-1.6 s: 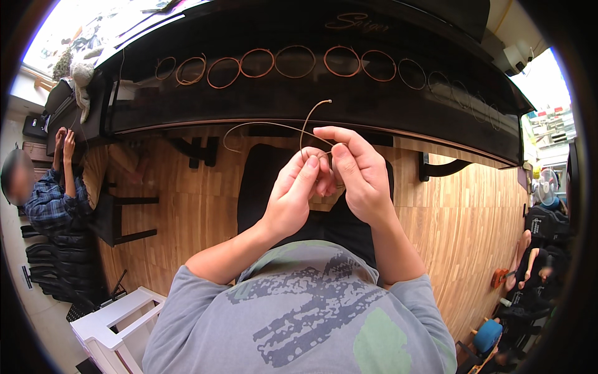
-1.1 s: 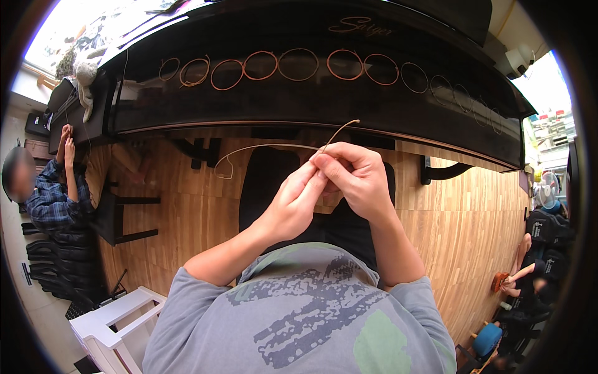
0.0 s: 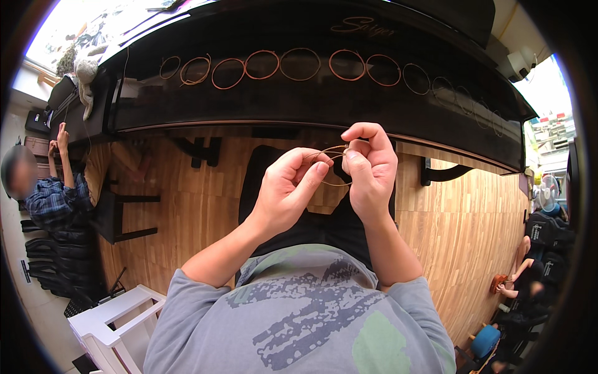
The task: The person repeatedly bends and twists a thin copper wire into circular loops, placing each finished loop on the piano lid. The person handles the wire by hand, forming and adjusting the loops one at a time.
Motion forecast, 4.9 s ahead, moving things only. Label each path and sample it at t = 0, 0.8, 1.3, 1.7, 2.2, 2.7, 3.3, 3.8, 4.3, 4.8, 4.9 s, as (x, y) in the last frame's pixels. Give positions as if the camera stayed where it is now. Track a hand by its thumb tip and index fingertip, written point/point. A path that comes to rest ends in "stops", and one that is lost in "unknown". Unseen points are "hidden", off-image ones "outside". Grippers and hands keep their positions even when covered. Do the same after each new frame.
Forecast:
thin copper wire: (334, 164) (334, 163) (321, 160) (325, 162) (317, 166) (322, 171) (315, 166) (307, 166) (311, 171) (311, 152) (310, 151)
left hand: (322, 166)/(326, 161) (322, 164)/(331, 160) (304, 141)/(316, 159) (313, 148)/(323, 146) (308, 153)/(312, 144) (313, 154)/(322, 149) (303, 130)/(314, 135) (306, 137)/(307, 138) (312, 137)/(313, 135) (289, 122)/(304, 138) (286, 122)/(301, 138)
right hand: (351, 152)/(345, 137) (369, 126)/(357, 140) (367, 126)/(357, 137) (367, 130)/(355, 145) (349, 140)/(350, 137) (327, 146)/(314, 145) (329, 138)/(321, 145) (348, 135)/(341, 147) (312, 161)/(310, 162) (324, 132)/(318, 154) (324, 133)/(318, 155)

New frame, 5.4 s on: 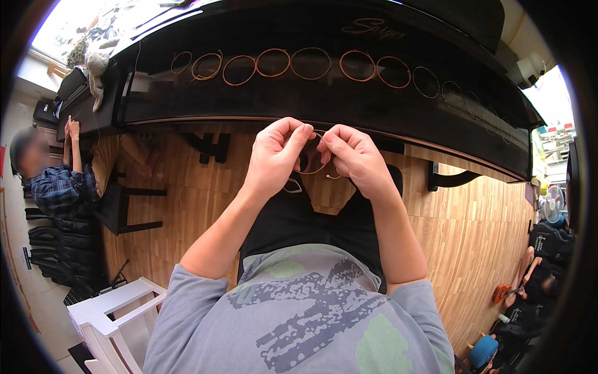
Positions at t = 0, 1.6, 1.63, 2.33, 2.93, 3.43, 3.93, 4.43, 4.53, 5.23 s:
thin copper wire: (314, 153) (312, 143) (311, 143) (312, 138) (311, 138) (318, 142) (318, 143) (321, 143) (322, 140) (319, 136)
left hand: (306, 126)/(312, 136) (291, 122)/(294, 143) (289, 122)/(293, 143) (289, 114)/(293, 137) (284, 111)/(287, 137) (297, 122)/(297, 145) (295, 126)/(292, 150) (297, 134)/(298, 154) (301, 135)/(303, 156) (294, 130)/(298, 152)
right hand: (330, 132)/(321, 148) (331, 132)/(328, 133) (327, 134)/(326, 134) (319, 147)/(317, 141) (325, 154)/(327, 128) (338, 136)/(334, 141) (337, 133)/(335, 131) (349, 144)/(344, 150) (355, 134)/(347, 141) (342, 132)/(342, 133)

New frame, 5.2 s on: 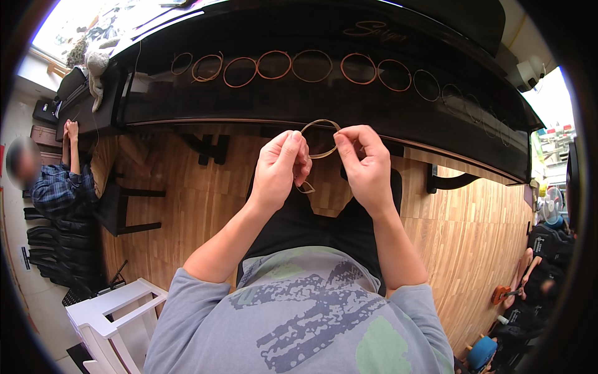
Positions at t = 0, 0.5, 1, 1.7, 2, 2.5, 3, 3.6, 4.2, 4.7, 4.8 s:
thin copper wire: (320, 139) (322, 138) (313, 149) (320, 153) (326, 144) (336, 134) (324, 144) (313, 165) (313, 165) (318, 163) (318, 162)
left hand: (295, 133)/(299, 155) (295, 130)/(297, 151) (289, 132)/(295, 151) (291, 152)/(303, 141) (293, 162)/(298, 140) (289, 158)/(293, 158) (306, 155)/(316, 143) (305, 164)/(298, 148) (301, 143)/(297, 164) (301, 135)/(301, 163) (299, 134)/(299, 162)
right hand: (344, 136)/(344, 136) (329, 147)/(340, 131) (339, 157)/(329, 150) (343, 147)/(338, 151) (353, 143)/(348, 147) (368, 139)/(361, 142) (349, 148)/(343, 153) (324, 174)/(321, 169) (333, 168)/(327, 165) (328, 163)/(331, 156) (330, 163)/(334, 153)

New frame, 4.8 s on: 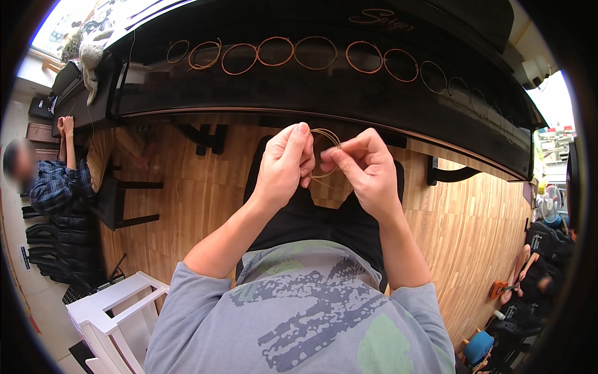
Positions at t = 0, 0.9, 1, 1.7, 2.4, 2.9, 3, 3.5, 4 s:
thin copper wire: (322, 153) (329, 166) (329, 163) (338, 157) (334, 168) (334, 160) (335, 159) (333, 155) (338, 162)
left hand: (302, 123)/(302, 152) (326, 151)/(324, 157) (325, 149)/(324, 157) (326, 139)/(334, 148) (333, 148)/(330, 148) (326, 158)/(325, 145) (322, 156)/(326, 142) (319, 156)/(321, 146) (330, 160)/(328, 171)
right hand: (335, 154)/(339, 143) (338, 163)/(336, 161) (340, 160)/(337, 154) (358, 134)/(357, 124) (339, 160)/(333, 147) (342, 159)/(337, 141) (340, 165)/(337, 144) (347, 160)/(344, 151) (359, 150)/(337, 150)

